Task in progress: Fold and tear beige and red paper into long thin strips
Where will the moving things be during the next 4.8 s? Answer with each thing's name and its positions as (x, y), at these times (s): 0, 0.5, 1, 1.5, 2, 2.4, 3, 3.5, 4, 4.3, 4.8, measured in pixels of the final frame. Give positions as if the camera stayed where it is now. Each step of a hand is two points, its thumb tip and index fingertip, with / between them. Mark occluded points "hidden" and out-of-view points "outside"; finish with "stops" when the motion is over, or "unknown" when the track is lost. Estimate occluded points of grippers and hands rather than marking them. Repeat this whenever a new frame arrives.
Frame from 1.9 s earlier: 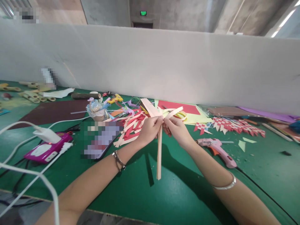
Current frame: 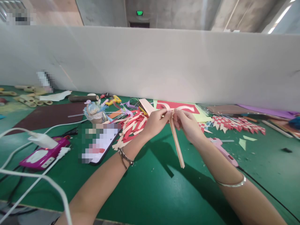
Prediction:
left hand: (172, 111)/(169, 121) (167, 107)/(164, 117) (173, 112)/(166, 122) (174, 114)/(170, 122) (170, 110)/(165, 123) (169, 109)/(164, 120) (170, 110)/(165, 121) (172, 111)/(166, 122) (170, 110)/(163, 122) (173, 112)/(165, 123) (170, 110)/(165, 122)

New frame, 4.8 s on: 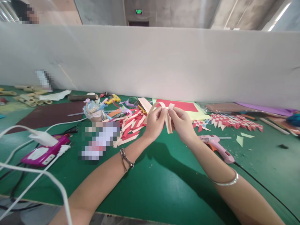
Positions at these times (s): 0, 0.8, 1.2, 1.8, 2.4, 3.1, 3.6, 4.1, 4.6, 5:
beige paper strip: (168, 114) (168, 113) (168, 112) (170, 109) (171, 106) (170, 106) (173, 105) (165, 107) (174, 106) (154, 113)
beige paper strip: hidden hidden hidden hidden hidden hidden (160, 104) (152, 116) hidden hidden
left hand: (167, 108)/(162, 119) (169, 110)/(163, 121) (167, 107)/(162, 120) (168, 106)/(161, 119) (169, 109)/(163, 122) (165, 106)/(161, 120) (164, 104)/(161, 119) (151, 115)/(149, 115) (173, 117)/(173, 122) (157, 100)/(161, 100)
right hand: (168, 109)/(172, 119) (171, 107)/(172, 119) (168, 109)/(173, 122) (169, 111)/(173, 123) (171, 108)/(175, 121) (167, 109)/(169, 123) (172, 107)/(175, 121) (166, 116)/(170, 126) (185, 100)/(183, 111) (159, 125)/(165, 134)

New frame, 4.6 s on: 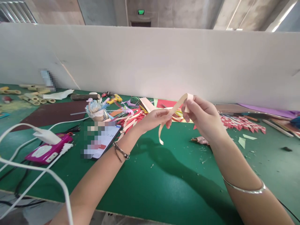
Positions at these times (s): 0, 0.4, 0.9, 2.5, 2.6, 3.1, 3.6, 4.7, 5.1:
beige paper strip: (176, 106) (157, 113) (162, 117) (175, 126) (180, 125) (190, 117) (190, 120) (192, 113) (162, 134)
left hand: (175, 117)/(175, 122) (159, 100)/(163, 100) (165, 108)/(174, 109) (180, 132)/(185, 126) (180, 130)/(183, 135) (140, 120)/(142, 118) (122, 116)/(121, 118) (169, 123)/(171, 128) (172, 125)/(172, 132)
right hand: (188, 100)/(186, 111) (162, 124)/(168, 134) (175, 109)/(174, 115) (192, 104)/(183, 114) (211, 93)/(190, 111) (201, 96)/(202, 106) (198, 96)/(200, 108) (223, 86)/(220, 101) (165, 130)/(167, 136)

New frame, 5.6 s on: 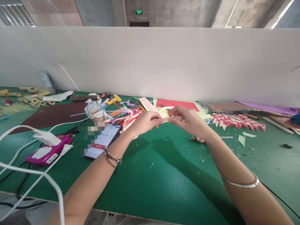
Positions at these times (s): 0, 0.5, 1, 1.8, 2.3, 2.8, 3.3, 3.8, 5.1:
beige paper strip: (165, 120) (166, 118) (165, 117) (166, 116) (166, 115) (167, 112) (171, 106) (171, 106) (162, 136)
left hand: (166, 120)/(161, 127) (166, 120)/(163, 125) (164, 118)/(162, 123) (164, 118)/(164, 120) (161, 115)/(163, 117) (152, 109)/(153, 111) (151, 105)/(151, 107) (152, 104)/(151, 107) (136, 124)/(137, 126)
right hand: (170, 119)/(172, 118) (167, 120)/(173, 127) (169, 117)/(175, 127) (166, 118)/(174, 126) (168, 119)/(172, 124) (181, 116)/(183, 123) (188, 106)/(185, 109) (187, 104)/(186, 111) (171, 124)/(172, 127)

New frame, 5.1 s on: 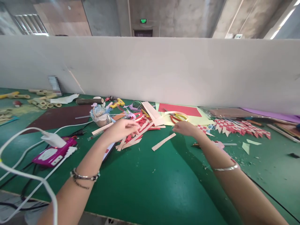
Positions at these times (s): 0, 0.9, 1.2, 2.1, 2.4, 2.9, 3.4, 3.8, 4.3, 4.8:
beige paper strip: (163, 116) (156, 117) (158, 139) (166, 164) (165, 153) (169, 152) (173, 161) (177, 153) (177, 150) (172, 159)
left hand: (140, 129)/(140, 131) (167, 162)/(164, 171) (167, 152)/(165, 162) (168, 152)/(163, 162) (168, 152)/(163, 162) (168, 152)/(159, 162) (167, 146)/(163, 158) (172, 153)/(166, 160) (172, 154)/(169, 165) (167, 148)/(177, 167)
right hand: (173, 129)/(175, 133) (160, 119)/(162, 122) (170, 138)/(169, 141) (175, 153)/(172, 156) (177, 152)/(172, 153) (177, 152)/(174, 154) (173, 151)/(173, 137) (174, 147)/(175, 149) (181, 142)/(181, 142) (181, 152)/(171, 153)

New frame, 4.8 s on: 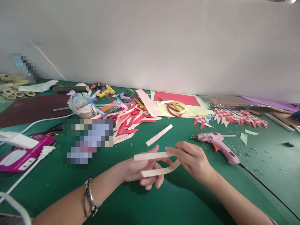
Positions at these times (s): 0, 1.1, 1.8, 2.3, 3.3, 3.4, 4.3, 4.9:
beige paper strip: (168, 162) (162, 164) (165, 149) (166, 160) (161, 151) (161, 150) (163, 151) (163, 153)
left hand: (163, 147)/(173, 169) (158, 156)/(163, 144) (151, 151)/(151, 147) (165, 151)/(166, 145) (158, 140)/(155, 146) (157, 140)/(154, 146) (164, 148)/(163, 159) (160, 151)/(164, 155)
right hand: (179, 152)/(167, 152) (166, 168)/(168, 177) (169, 153)/(168, 162) (168, 148)/(166, 161) (164, 161)/(166, 162) (166, 158)/(170, 166) (164, 156)/(167, 169) (166, 158)/(165, 169)

